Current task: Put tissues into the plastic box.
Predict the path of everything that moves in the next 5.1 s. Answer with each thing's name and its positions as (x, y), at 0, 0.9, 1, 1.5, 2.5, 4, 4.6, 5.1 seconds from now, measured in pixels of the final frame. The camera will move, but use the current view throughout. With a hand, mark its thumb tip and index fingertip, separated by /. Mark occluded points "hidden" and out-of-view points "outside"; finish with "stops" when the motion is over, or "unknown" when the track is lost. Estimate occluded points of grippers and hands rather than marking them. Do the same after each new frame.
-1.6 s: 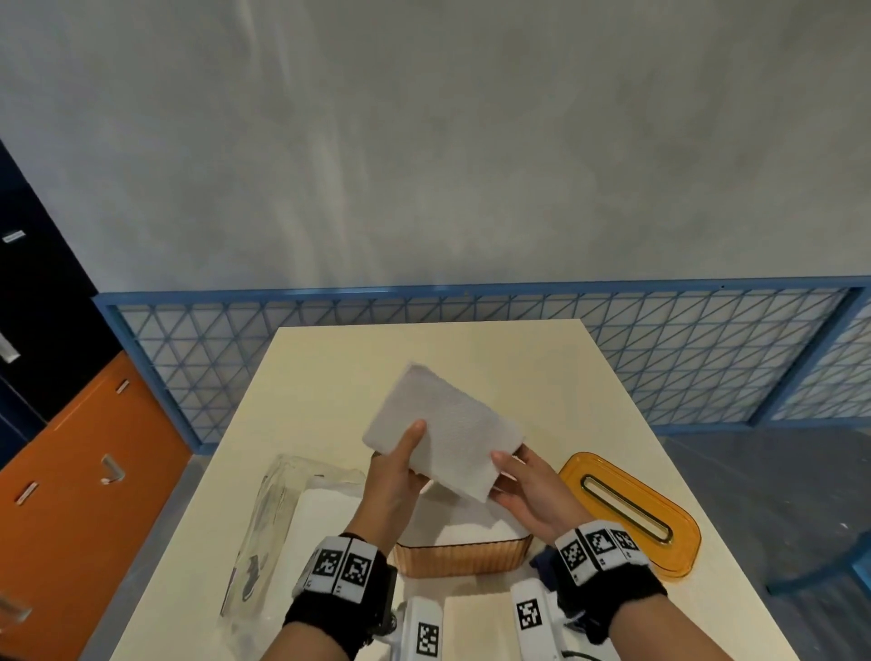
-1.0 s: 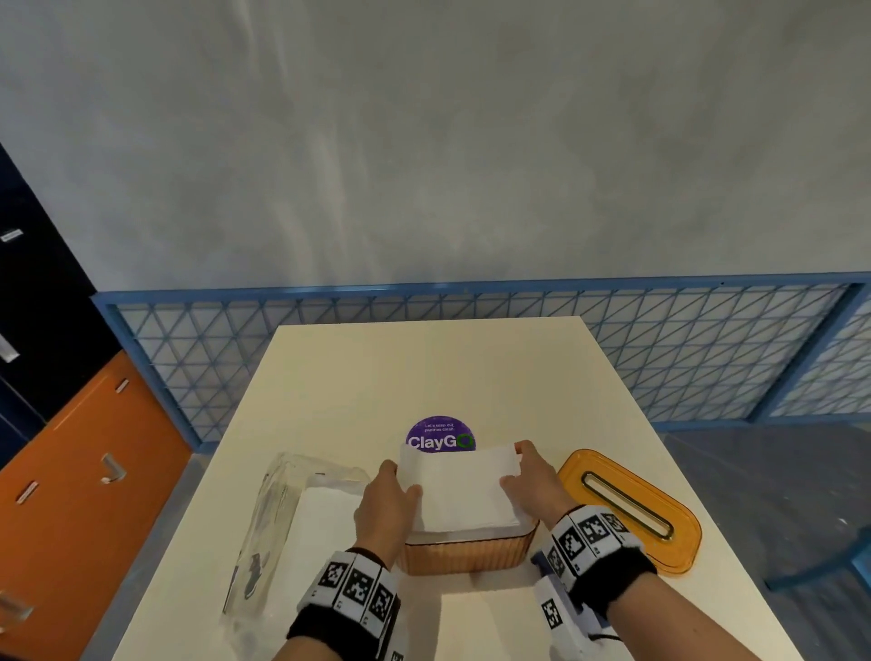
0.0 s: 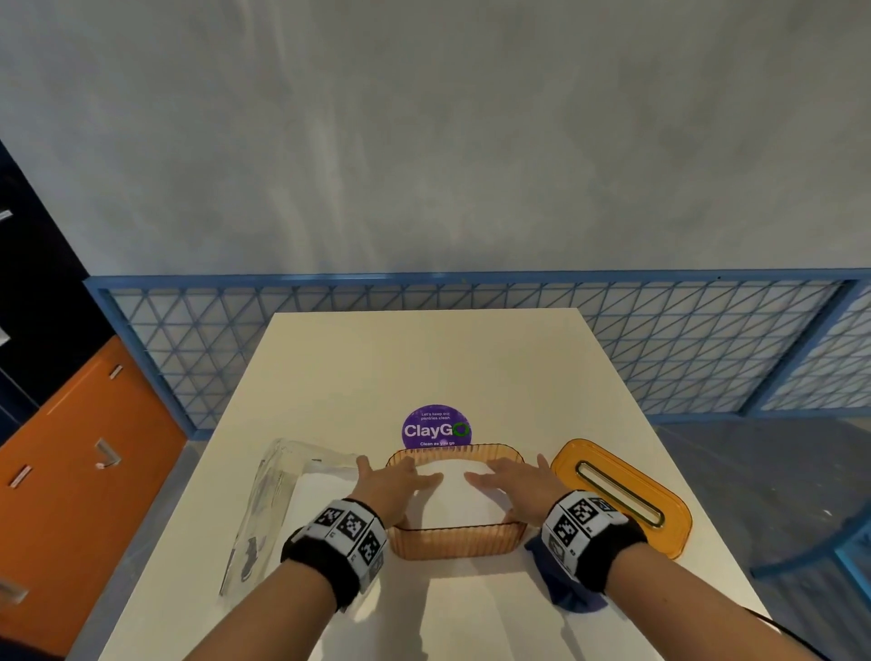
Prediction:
white tissue: (313, 502) (318, 503) (320, 502) (314, 503) (467, 461) (462, 488) (455, 495) (455, 497)
left hand: (401, 509)/(436, 467) (363, 520)/(329, 508) (358, 521)/(332, 512) (332, 525)/(327, 506) (396, 451)/(378, 424) (396, 471)/(399, 473) (399, 510)/(432, 470) (397, 493)/(430, 464)
right hand: (499, 507)/(469, 469) (518, 454)/(510, 458) (519, 454)/(511, 458) (518, 454)/(512, 459) (475, 430)/(462, 416) (493, 464)/(500, 456) (500, 514)/(467, 467) (500, 509)/(470, 469)

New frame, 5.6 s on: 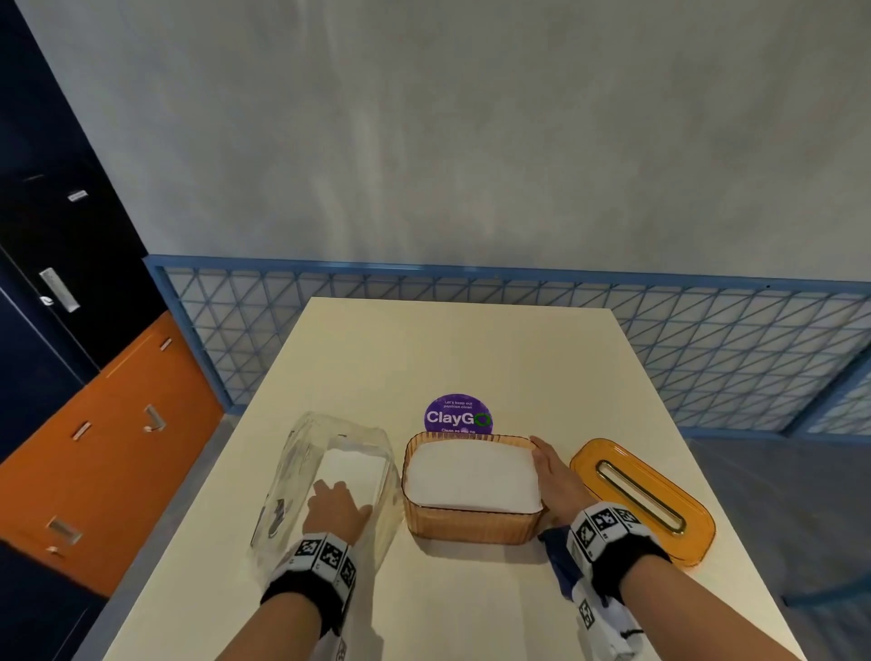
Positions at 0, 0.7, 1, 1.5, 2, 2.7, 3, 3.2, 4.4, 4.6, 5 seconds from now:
white tissue: (347, 480) (346, 477) (341, 474) (339, 468) (328, 470) (396, 418) (436, 432) (448, 418) (478, 432) (479, 452) (479, 472)
left hand: (366, 498)/(341, 490) (379, 503)/(349, 488) (358, 494)/(351, 486) (345, 485)/(344, 481) (336, 468)/(331, 488) (413, 450)/(421, 416) (389, 421)/(361, 391) (404, 405)/(391, 379) (426, 418)/(420, 402) (430, 438)/(410, 403) (425, 454)/(423, 407)
right hand: (534, 445)/(530, 435) (536, 446)/(529, 444) (536, 446)/(529, 444) (536, 447)/(530, 444) (533, 446)/(532, 448) (432, 369)/(415, 392) (469, 408)/(462, 393) (481, 396)/(476, 383) (525, 427)/(527, 427) (523, 440)/(527, 434) (521, 464)/(531, 438)

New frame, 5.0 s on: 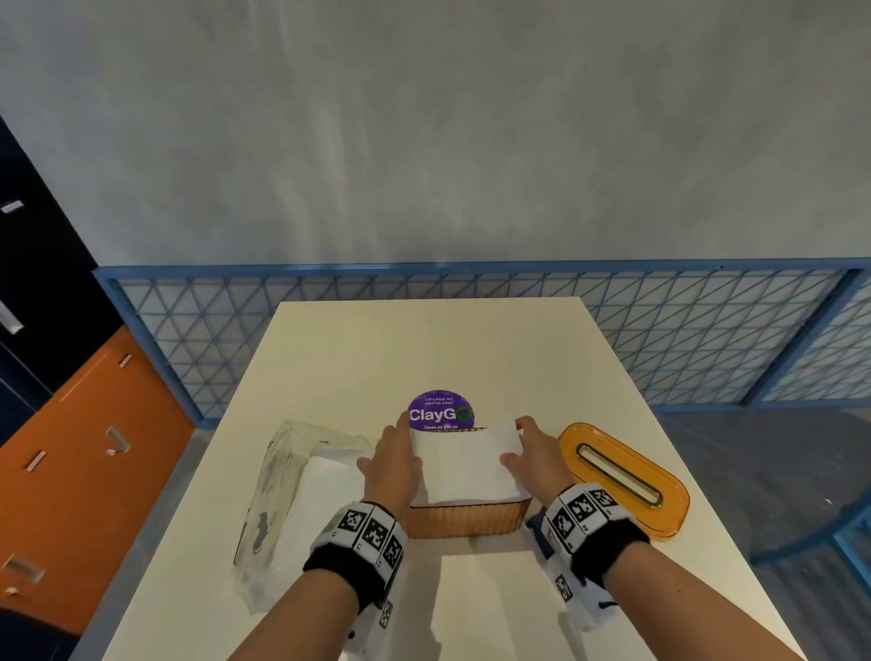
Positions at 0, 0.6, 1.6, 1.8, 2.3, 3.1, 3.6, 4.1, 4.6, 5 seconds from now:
white tissue: (318, 502) (318, 502) (332, 502) (335, 497) (334, 494) (338, 510) (353, 452) (410, 474) (428, 485) (439, 486)
left hand: (411, 453)/(405, 406) (417, 488)/(447, 450) (313, 492)/(309, 480) (329, 507)/(303, 496) (335, 515)/(299, 495) (334, 518)/(323, 514) (351, 438)/(351, 434) (420, 448)/(422, 440) (436, 452)/(435, 453) (447, 457)/(454, 455)
right hand: (505, 454)/(513, 428) (495, 493)/(469, 448) (505, 443)/(498, 417) (498, 450)/(500, 426) (495, 463)/(502, 437) (504, 450)/(514, 420) (447, 377)/(437, 363) (439, 400)/(445, 417) (450, 405)/(456, 418) (451, 404)/(447, 425)

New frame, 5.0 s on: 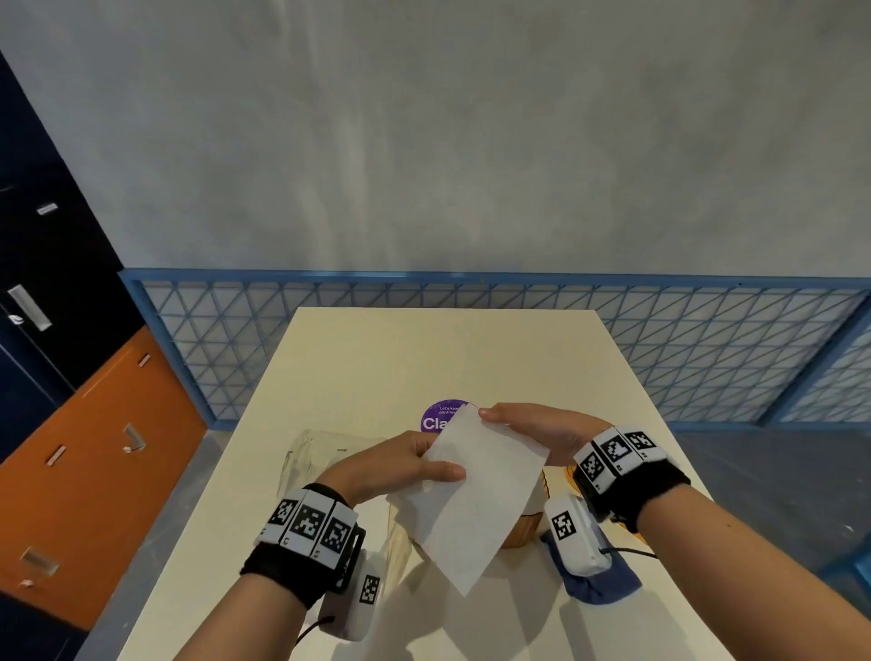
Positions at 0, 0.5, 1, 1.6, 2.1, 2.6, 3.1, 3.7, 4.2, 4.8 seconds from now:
white tissue: (470, 495) (475, 489) (472, 452) (479, 449) (476, 467) (472, 477) (472, 475) (471, 477) (476, 493) (475, 489)
left hand: (467, 467)/(474, 465) (468, 467)/(473, 466) (435, 440)/(449, 430) (443, 440)/(431, 427) (417, 451)/(409, 433) (415, 465)/(402, 431) (441, 503)/(455, 469) (429, 501)/(430, 488) (428, 499)/(438, 492) (458, 490)/(455, 446)
right hand: (471, 414)/(466, 435) (490, 409)/(499, 421) (520, 395)/(521, 404) (519, 439)/(527, 412) (520, 441)/(524, 422) (522, 459)/(538, 420) (513, 493)/(495, 445) (521, 497)/(488, 459) (524, 505)/(492, 471) (491, 507)/(474, 474)

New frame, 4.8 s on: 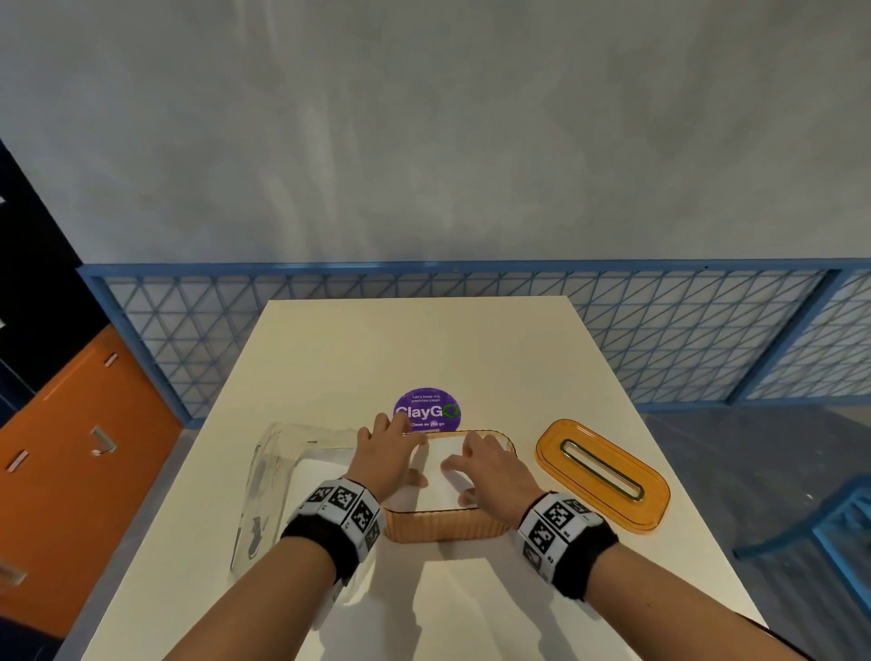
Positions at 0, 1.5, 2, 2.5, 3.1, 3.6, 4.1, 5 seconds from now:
left hand: (427, 476)/(424, 433) (426, 479)/(417, 436) (414, 494)/(417, 440) (395, 490)/(419, 443) (409, 454)/(409, 426) (408, 440)/(407, 438) (411, 454)/(411, 452) (396, 447)/(393, 452)
right hand: (459, 491)/(443, 460) (458, 493)/(440, 464) (458, 492)/(441, 462) (472, 495)/(462, 427) (466, 500)/(445, 447) (466, 500)/(446, 450) (459, 494)/(449, 428) (423, 436)/(419, 430)

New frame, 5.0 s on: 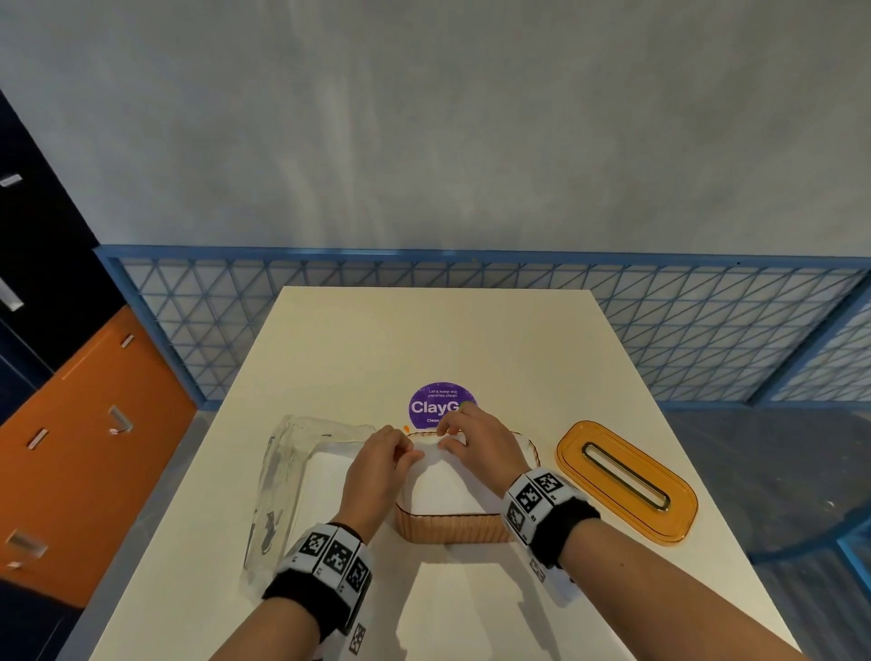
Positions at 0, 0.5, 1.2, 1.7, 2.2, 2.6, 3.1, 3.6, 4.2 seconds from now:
white tissue: (449, 480) (450, 481) (450, 480) (448, 481) (451, 485) (460, 476) (464, 478) stops
left hand: (414, 447)/(410, 451) (419, 446)/(411, 450) (412, 433)/(420, 444) (409, 434)/(416, 450) (423, 457)/(439, 433) (432, 492)/(430, 457) (412, 496)/(435, 453) (415, 501)/(434, 444) (440, 457)/(443, 459)
right hand: (442, 436)/(438, 429) (444, 435)/(441, 432) (443, 439)/(443, 440) (431, 453)/(425, 440) (433, 445)/(434, 442) (482, 487)/(466, 415) (514, 505)/(488, 423) (525, 502)/(482, 417) (499, 481)/(490, 427)

